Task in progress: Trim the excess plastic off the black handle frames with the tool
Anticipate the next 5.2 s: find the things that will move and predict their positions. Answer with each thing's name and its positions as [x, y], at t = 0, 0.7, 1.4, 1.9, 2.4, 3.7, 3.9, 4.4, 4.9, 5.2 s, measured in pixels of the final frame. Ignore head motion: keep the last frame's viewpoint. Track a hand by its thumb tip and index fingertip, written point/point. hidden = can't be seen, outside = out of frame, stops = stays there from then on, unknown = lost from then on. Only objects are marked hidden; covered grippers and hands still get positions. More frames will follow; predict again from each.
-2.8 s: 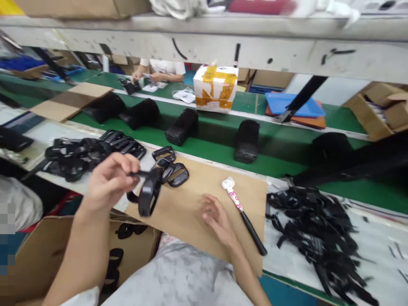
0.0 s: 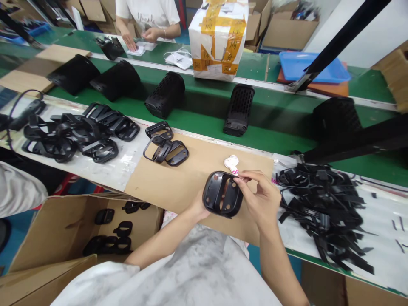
black plastic handle frame: [222, 194] [225, 191] [226, 195] [229, 201] [243, 189] [208, 172] [210, 172] [224, 163] [225, 165] [226, 166]
hammer with white-wrapped head: [237, 174] [237, 174] [237, 174] [237, 174] [237, 174] [242, 185] [243, 184] [240, 190] [234, 189] [238, 191]
left hand: [222, 179]/[225, 183] [223, 173]/[220, 181] [217, 176]/[219, 185] [218, 178]/[214, 192] [224, 189]/[226, 197] [207, 156]/[198, 167] [208, 156]/[200, 167] [219, 147]/[214, 161] [219, 149]/[216, 163] [220, 151]/[218, 164]
right hand: [238, 179]/[238, 174] [236, 191]/[241, 172] [224, 202]/[234, 174] [232, 212]/[231, 179] [252, 193]/[251, 168] [242, 192]/[244, 183] [244, 191]/[244, 187] [241, 196]/[237, 193] [240, 199]/[237, 202] [242, 200]/[241, 198]

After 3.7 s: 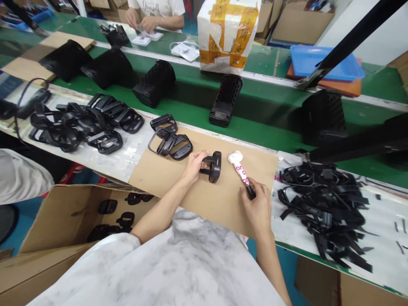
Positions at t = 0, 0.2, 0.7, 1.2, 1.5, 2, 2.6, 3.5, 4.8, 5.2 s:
black plastic handle frame: [212, 167] [214, 166] [228, 159] [229, 160] [231, 161] [222, 161] [225, 177] [233, 158] [225, 162] [217, 169]
hammer with white-wrapped head: [245, 180] [247, 180] [244, 186] [238, 184] [242, 187] [260, 192] [246, 186] [256, 184] [253, 184] [252, 185]
left hand: [212, 150]/[202, 162] [213, 151]/[204, 162] [224, 142]/[218, 156] [224, 144]/[220, 158] [225, 146]/[222, 159] [215, 136]/[210, 156] [218, 158]/[219, 160] [229, 150]/[222, 161] [217, 144]/[212, 160] [201, 139]/[200, 161]
right hand: [244, 188]/[247, 179] [246, 187]/[246, 183] [244, 192]/[239, 189] [243, 194]/[239, 197] [245, 195]/[243, 194] [253, 199]/[254, 198] [234, 190]/[234, 192] [253, 187]/[247, 197] [252, 191]/[249, 189] [252, 188]/[251, 179]

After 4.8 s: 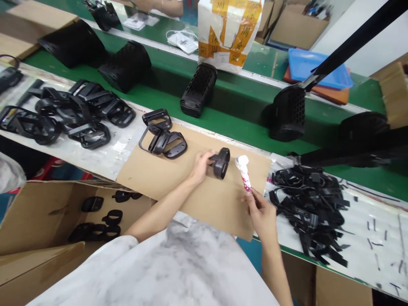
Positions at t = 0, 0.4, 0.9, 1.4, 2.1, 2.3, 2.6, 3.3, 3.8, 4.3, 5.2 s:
black plastic handle frame: [220, 163] [213, 170] [236, 207] [234, 210] [242, 207] [243, 205] [240, 194] [215, 179] [213, 218] [200, 231] [204, 227]
left hand: [213, 144]/[207, 160] [197, 139]/[195, 162] [225, 201]/[227, 184] [221, 184]/[217, 204] [229, 192]/[237, 191] [226, 189]/[233, 182] [215, 180]/[221, 196] [205, 177]/[207, 174] [213, 201]/[209, 203] [208, 218]/[198, 210] [216, 208]/[202, 206]
right hand: [245, 192]/[242, 190] [246, 189]/[245, 180] [234, 188]/[234, 177] [235, 188]/[229, 181] [231, 187]/[223, 181] [240, 187]/[233, 181] [250, 183]/[249, 177] [237, 198]/[240, 177] [222, 197]/[214, 186] [218, 214]/[228, 223] [219, 223]/[234, 227]

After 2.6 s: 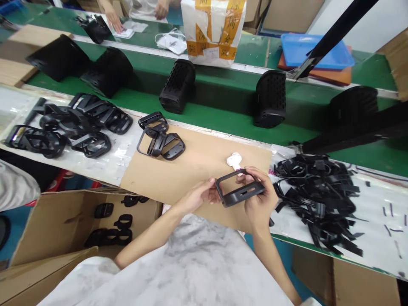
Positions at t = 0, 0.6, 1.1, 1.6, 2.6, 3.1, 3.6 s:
black plastic handle frame: [240, 189] [213, 176] [214, 214] [202, 228] [204, 224] [214, 211] [227, 198]
left hand: [213, 177]/[221, 192] [203, 174]/[206, 172] [211, 198]/[209, 200] [208, 215]/[198, 208] [214, 204]/[202, 203] [214, 195]/[207, 194] [218, 180]/[216, 180]
right hand: [249, 177]/[247, 171] [236, 193]/[238, 171] [221, 194]/[213, 183] [218, 210]/[230, 218] [218, 220]/[235, 222] [224, 192]/[221, 194] [229, 180]/[221, 182]

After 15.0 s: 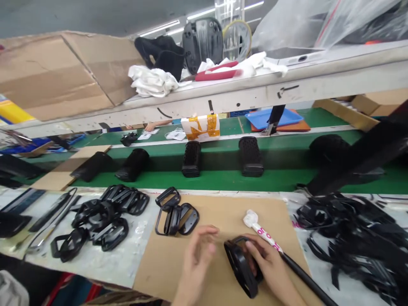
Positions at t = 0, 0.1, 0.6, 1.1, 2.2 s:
black plastic handle frame: [243, 264] [242, 263] [233, 262] [155, 268] [23, 248]
left hand: [215, 245]/[216, 232] [217, 250]/[218, 238] [218, 246]/[223, 249] [143, 252]/[143, 250] [44, 240]/[28, 243]
right hand: [244, 240]/[237, 237] [240, 238]/[234, 235] [231, 232]/[226, 236] [237, 240]/[233, 239] unknown

